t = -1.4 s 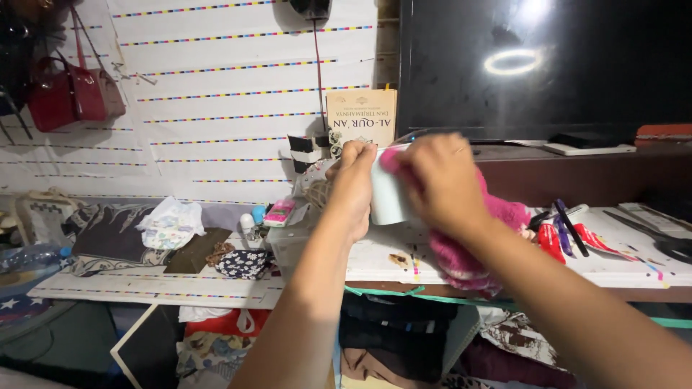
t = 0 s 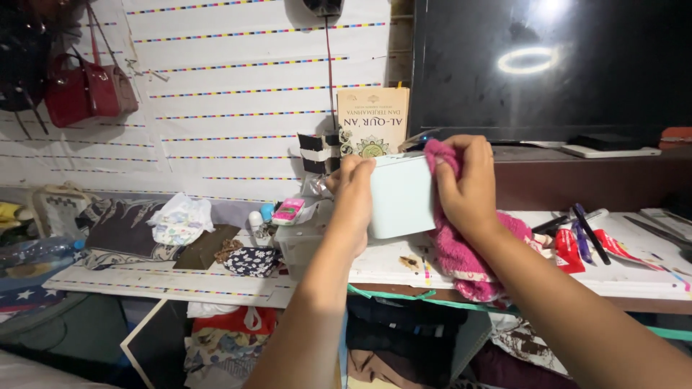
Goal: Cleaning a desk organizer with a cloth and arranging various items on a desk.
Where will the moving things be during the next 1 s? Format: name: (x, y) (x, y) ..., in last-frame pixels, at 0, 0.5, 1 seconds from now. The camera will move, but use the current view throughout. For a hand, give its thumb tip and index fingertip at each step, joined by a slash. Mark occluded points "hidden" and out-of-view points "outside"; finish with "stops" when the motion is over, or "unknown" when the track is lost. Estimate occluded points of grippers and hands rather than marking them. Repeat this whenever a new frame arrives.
pale mint desk organizer: (401, 197) (388, 209) (395, 217)
pink cloth: (465, 240) (453, 247) (451, 249)
left hand: (369, 163)/(369, 170) (355, 175)/(351, 185) (369, 192)/(361, 200)
right hand: (443, 164)/(448, 149) (438, 164)/(441, 150) (448, 175)/(468, 164)

